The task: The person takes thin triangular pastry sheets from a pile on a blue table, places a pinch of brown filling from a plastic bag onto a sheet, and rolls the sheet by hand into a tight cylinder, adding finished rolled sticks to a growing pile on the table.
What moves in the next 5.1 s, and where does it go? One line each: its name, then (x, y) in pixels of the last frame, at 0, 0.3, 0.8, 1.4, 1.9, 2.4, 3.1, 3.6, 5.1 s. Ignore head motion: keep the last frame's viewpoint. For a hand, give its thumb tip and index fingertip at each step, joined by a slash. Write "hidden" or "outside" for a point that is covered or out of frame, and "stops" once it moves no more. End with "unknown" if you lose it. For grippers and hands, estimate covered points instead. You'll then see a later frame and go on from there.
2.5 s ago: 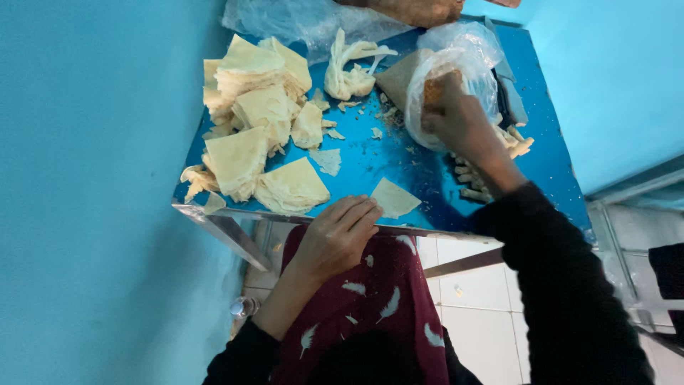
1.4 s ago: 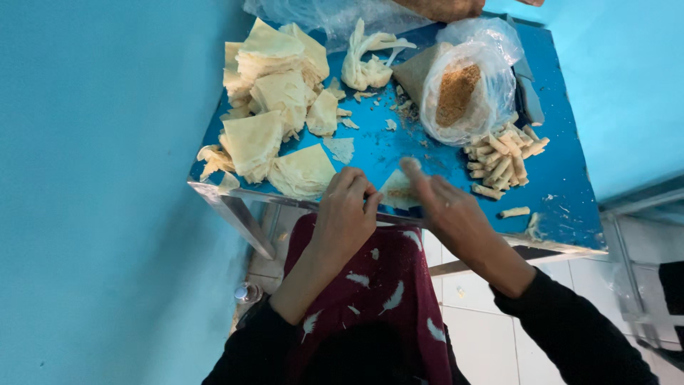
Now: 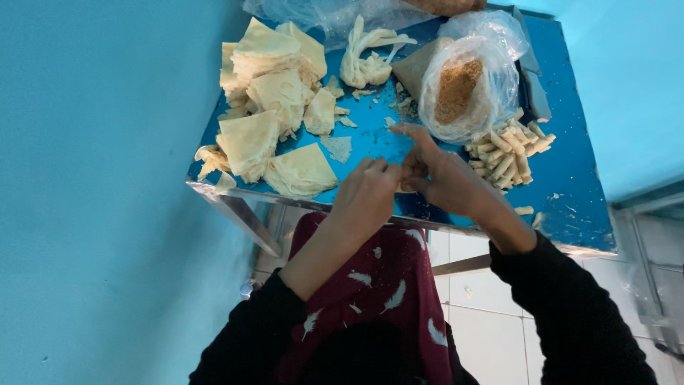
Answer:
thin triangular pastry sheet: hidden hidden hidden hidden hidden hidden (312, 163) (354, 179) (393, 188)
left hand: (387, 186)/(393, 178) (388, 204)/(392, 195) (386, 185)/(387, 177) (398, 223)/(386, 194) (325, 181)/(313, 148) (298, 193)/(302, 169) (312, 201)/(315, 176) (358, 179)/(365, 182) (381, 183)/(376, 184)
right hand: (403, 186)/(395, 128) (412, 203)/(412, 161) (419, 183)/(409, 145) (423, 216)/(410, 185) (465, 152)/(466, 139) (320, 183)/(312, 141) (330, 155)/(331, 134) (381, 192)/(393, 159) (406, 191)/(411, 167)

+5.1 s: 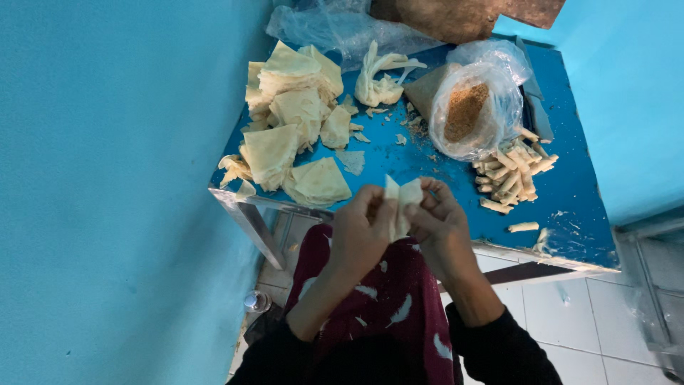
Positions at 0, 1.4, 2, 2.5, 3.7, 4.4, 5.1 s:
thin triangular pastry sheet: (402, 203) (416, 210) (416, 210) (416, 210) (407, 205) (415, 204) (417, 201)
left hand: (390, 198)/(385, 199) (386, 236)/(394, 220) (392, 239)/(400, 222) (394, 237)/(399, 222) (388, 213)/(380, 209) (394, 210)/(399, 205) (399, 220)/(408, 205)
right hand: (413, 206)/(418, 184) (581, 245)/(548, 222) (450, 211)/(423, 189) (460, 132)/(472, 101) (424, 226)/(421, 188) (442, 207)/(438, 169) (432, 217)/(435, 167)

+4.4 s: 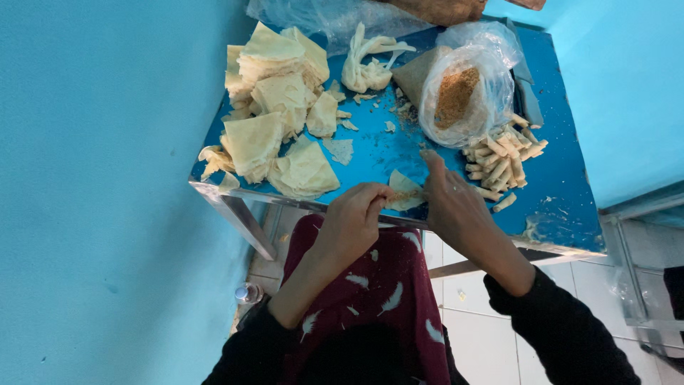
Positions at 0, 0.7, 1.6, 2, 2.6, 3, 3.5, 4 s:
thin triangular pastry sheet: (404, 192) (407, 189) (401, 189) (399, 189) (398, 183) (396, 198) (383, 187) hidden
left hand: (383, 199)/(388, 193) (388, 208)/(397, 193) (390, 191)/(392, 190) (395, 212)/(391, 205) (386, 201)/(388, 192) (380, 221)/(381, 212) (371, 186)/(356, 152) (304, 162)/(299, 160)
right hand: (431, 195)/(428, 156) (421, 205)/(424, 153) (406, 196)/(400, 147) (413, 204)/(409, 165) (411, 201)/(406, 158) (410, 209)/(411, 174) (398, 197)/(397, 159) (457, 138)/(459, 94)

